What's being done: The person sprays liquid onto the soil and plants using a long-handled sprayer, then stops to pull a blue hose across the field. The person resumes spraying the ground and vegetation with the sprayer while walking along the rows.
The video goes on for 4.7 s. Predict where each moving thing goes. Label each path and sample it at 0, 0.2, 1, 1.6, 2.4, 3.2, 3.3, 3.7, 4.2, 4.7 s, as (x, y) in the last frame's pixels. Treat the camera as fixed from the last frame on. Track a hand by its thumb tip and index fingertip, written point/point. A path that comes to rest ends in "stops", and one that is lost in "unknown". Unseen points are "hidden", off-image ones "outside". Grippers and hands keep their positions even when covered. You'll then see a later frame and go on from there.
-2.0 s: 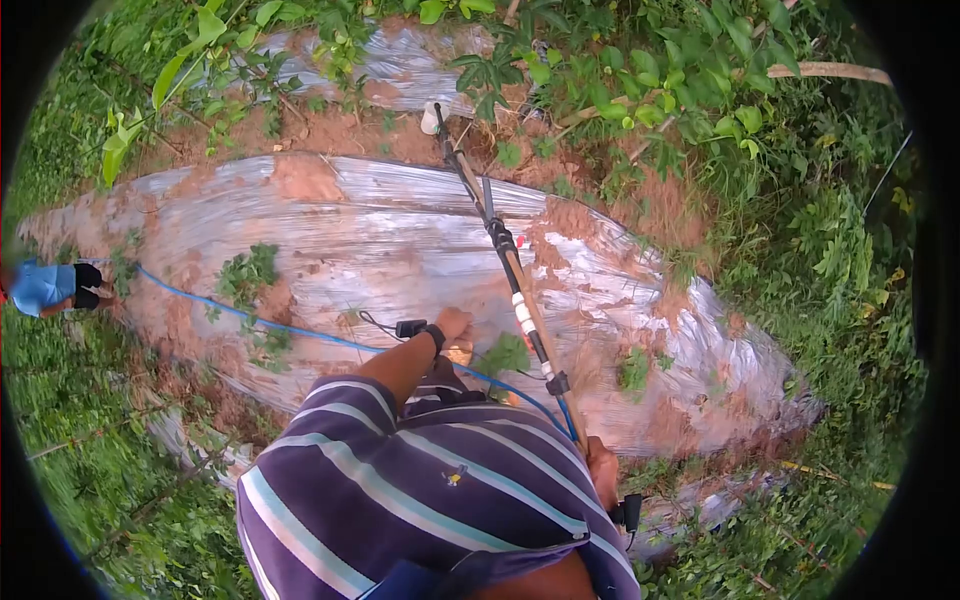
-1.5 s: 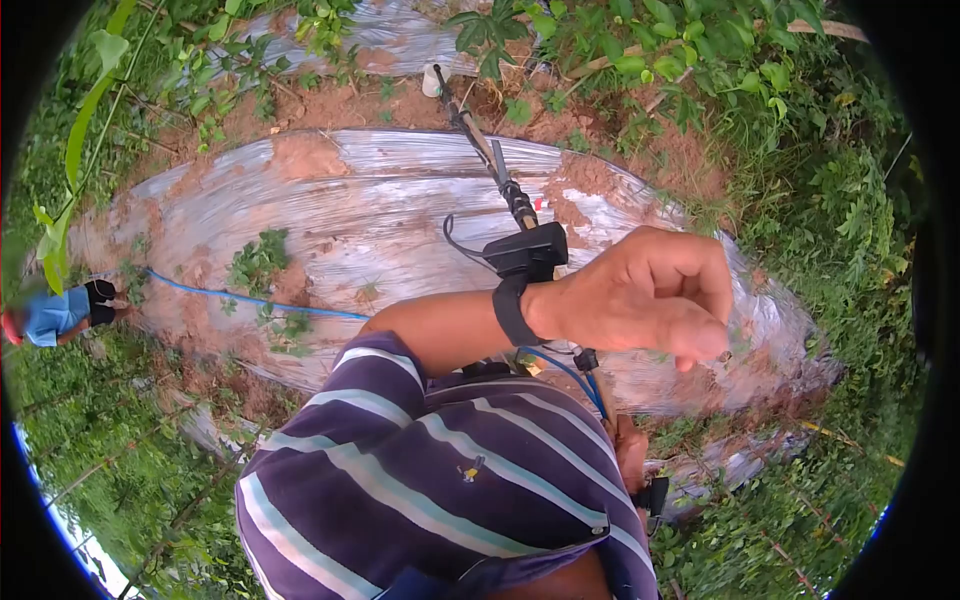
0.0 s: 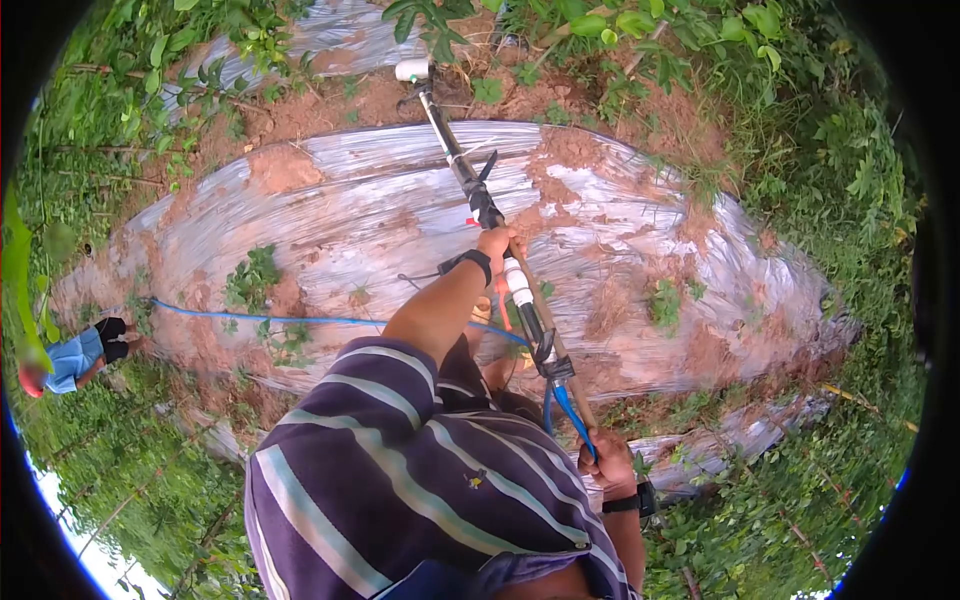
long-handled sprayer: (499, 244) (491, 240) (482, 288) (317, 240) (279, 263) (255, 282) (248, 282) (225, 294) (199, 310) (213, 302)
blue hose: (315, 319) (315, 319) (320, 376) (233, 354) (207, 358) (209, 358) (203, 358) (203, 351) (168, 364) (151, 359)
left hand: (516, 229)/(517, 231) (509, 242)/(510, 242) (511, 276)/(507, 283) (350, 221)/(356, 226) (288, 287)/(300, 285) (254, 343)/(262, 341) (252, 336)/(258, 334) (224, 337)/(232, 337) (223, 324)/(231, 324) (237, 293)/(247, 295)
right hand: (597, 430)/(585, 443) (595, 435)/(578, 449) (625, 465)/(631, 463) (443, 424)/(460, 424) (369, 396)/(386, 408) (347, 410)/(362, 426) (338, 415)/(352, 430) (289, 436)/(297, 449) (248, 439)/(252, 446) (269, 433)/(269, 442)

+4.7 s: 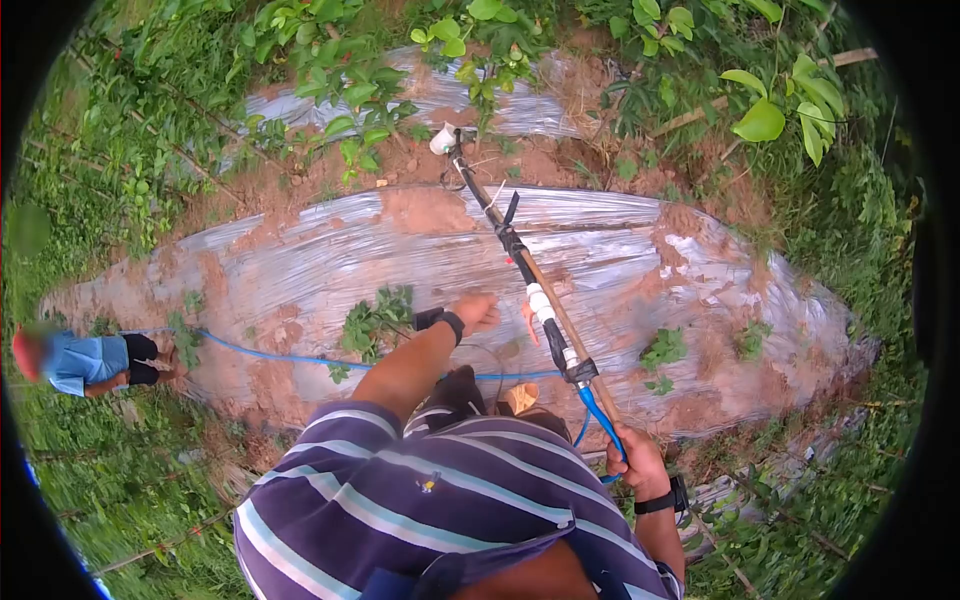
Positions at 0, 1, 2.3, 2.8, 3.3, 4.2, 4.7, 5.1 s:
long-handled sprayer: (533, 280) (500, 258) (530, 267) (525, 273) (522, 278) (521, 282) (522, 286) (528, 288)
blue hose: (342, 363) (335, 318) (379, 332) (382, 339) (380, 337) (386, 338) (373, 341) (342, 339)
left hand: (495, 296)/(496, 303) (515, 270)/(515, 271) (545, 263)/(543, 268) (541, 270)/(539, 274) (537, 275)/(535, 280) (535, 279)/(532, 284) (535, 285)/(532, 289) (538, 294)/(532, 295)
right hand: (621, 424)/(611, 440) (588, 428)/(569, 441) (617, 436)/(625, 443) (606, 446)/(615, 450) (594, 450)/(603, 456) (586, 453)/(595, 458) (584, 456)/(585, 466) (593, 456)/(587, 469)

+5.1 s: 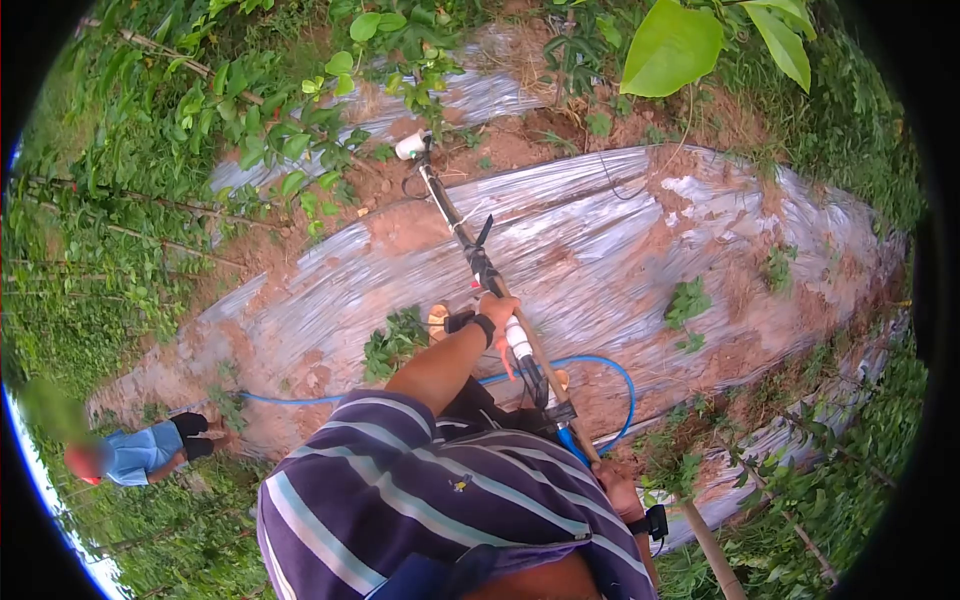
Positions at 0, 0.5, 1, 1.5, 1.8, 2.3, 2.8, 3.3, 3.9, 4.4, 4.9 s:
long-handled sprayer: (499, 301) (498, 300) (499, 295) (493, 300) (493, 298) (491, 299) (494, 300) (499, 304) (501, 310) (512, 315) (435, 303)
blue hose: (330, 399) (330, 401) (361, 388) (363, 386) (364, 384) (365, 382) (357, 389) (342, 394) (330, 403) (353, 391) (339, 383)
left hand: (518, 299)/(513, 301) (518, 304)/(510, 309) (518, 285)/(515, 290) (513, 290)/(511, 296) (512, 290)/(511, 295) (505, 289)/(505, 294) (508, 293)/(507, 297) (514, 297)/(512, 299) (509, 314)/(506, 312) (536, 318)/(535, 323) (462, 296)/(463, 302)
right hand: (597, 464)/(593, 477) (594, 474)/(595, 482) (599, 462)/(609, 468) (589, 465)/(602, 467) (587, 464)/(600, 465) (584, 469)/(594, 467) (582, 473)/(591, 465) (588, 471)/(591, 473) (599, 471)/(597, 481) (634, 478)/(636, 480) (596, 428)/(603, 432)

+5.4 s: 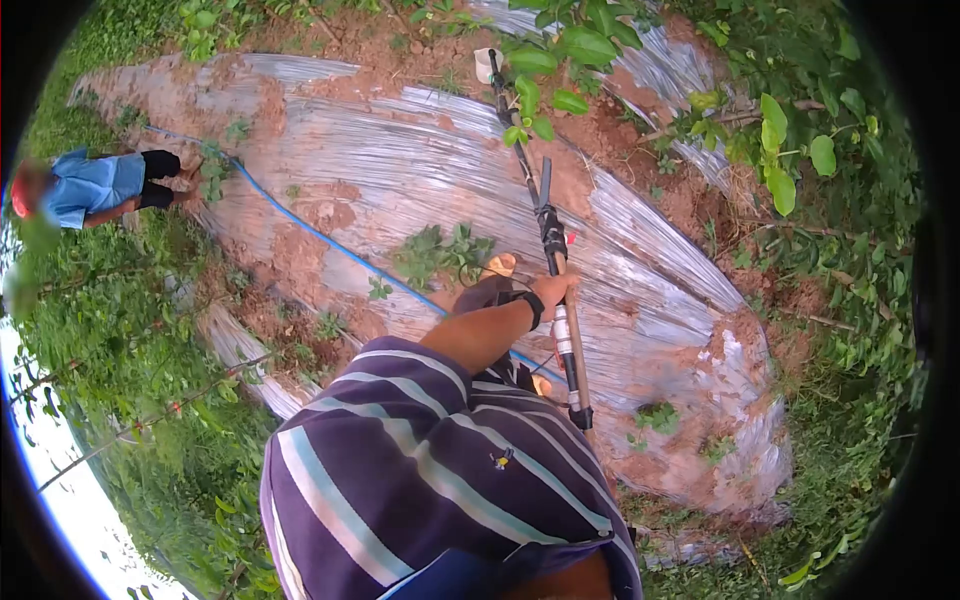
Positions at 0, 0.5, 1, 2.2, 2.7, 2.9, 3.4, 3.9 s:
long-handled sprayer: (557, 262) (533, 240) (526, 270) (526, 292) (522, 291) (535, 311) (550, 316) (545, 307)
blue hose: (375, 270) (353, 233) (321, 246) (335, 276) (323, 288) (333, 306) (363, 316) (365, 303)
left hand: (578, 279)/(575, 282) (556, 274)/(552, 278) (545, 283)/(543, 288) (543, 296)/(532, 296) (522, 298)/(521, 293) (546, 312)/(542, 312) (560, 301)/(553, 304) (556, 301)/(551, 303)
right hand: (584, 474)/(588, 473) (559, 469)/(564, 468) (529, 482)/(534, 479) (518, 475)/(511, 480) (518, 482)/(510, 486) (525, 488)/(518, 491) (549, 501)/(553, 501) (544, 497)/(549, 497)

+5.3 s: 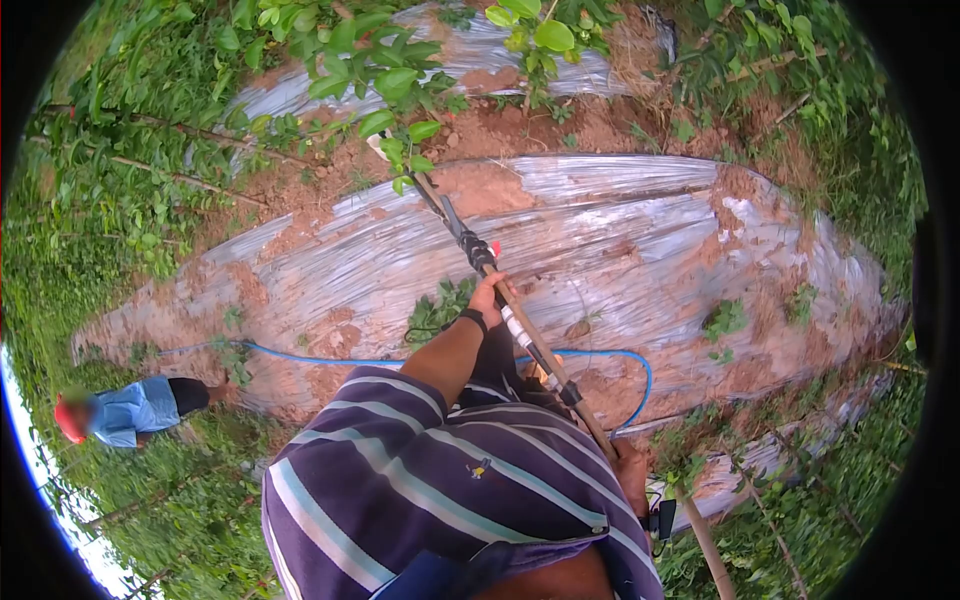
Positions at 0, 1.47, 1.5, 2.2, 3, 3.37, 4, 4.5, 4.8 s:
blue hose: (353, 361) (347, 379) (348, 378) (355, 365) (354, 356) (354, 356) (333, 359) (322, 367) (317, 382)
right hand: (603, 449)/(611, 451) (609, 456)/(611, 458) (611, 455)/(613, 456) (607, 453)/(614, 456) (607, 450)/(614, 455) (609, 454)/(614, 455) (603, 451)/(605, 459) (593, 453)/(590, 459) (598, 453)/(595, 459)

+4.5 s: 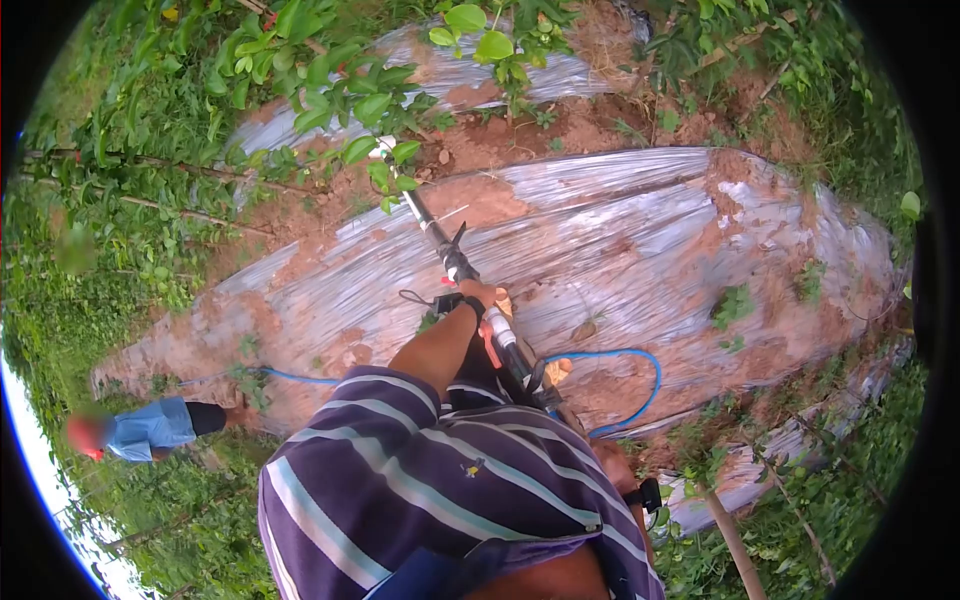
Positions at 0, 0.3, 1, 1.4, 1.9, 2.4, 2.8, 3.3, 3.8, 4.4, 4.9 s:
long-handled sprayer: (471, 288) (472, 298) (417, 314) (359, 281) (328, 270) (338, 268) (346, 268) (358, 256) (371, 246) (365, 242) (346, 257)
blue hose: (322, 379) (318, 392) (321, 388) (279, 365) (247, 348) (249, 349) (254, 345) (257, 334) (265, 324) (261, 324) (255, 341)
left hand: (489, 285)/(483, 288) (484, 291)/(483, 293) (440, 301)/(443, 305) (383, 271)/(388, 277) (354, 263)/(362, 269) (369, 262)/(377, 268) (381, 267)/(387, 270) (398, 257)/(403, 261) (410, 254)/(409, 260) (399, 246)/(402, 253) (377, 252)/(384, 258)
right hand: (587, 450)/(586, 456) (593, 449)/(592, 456) (582, 428)/(592, 426) (505, 384)/(513, 380) (446, 366)/(454, 363) (453, 366)/(459, 363) (467, 356)/(472, 354) (487, 332)/(491, 334) (517, 304)/(520, 313) (515, 301)/(528, 314) (476, 329)/(487, 332)

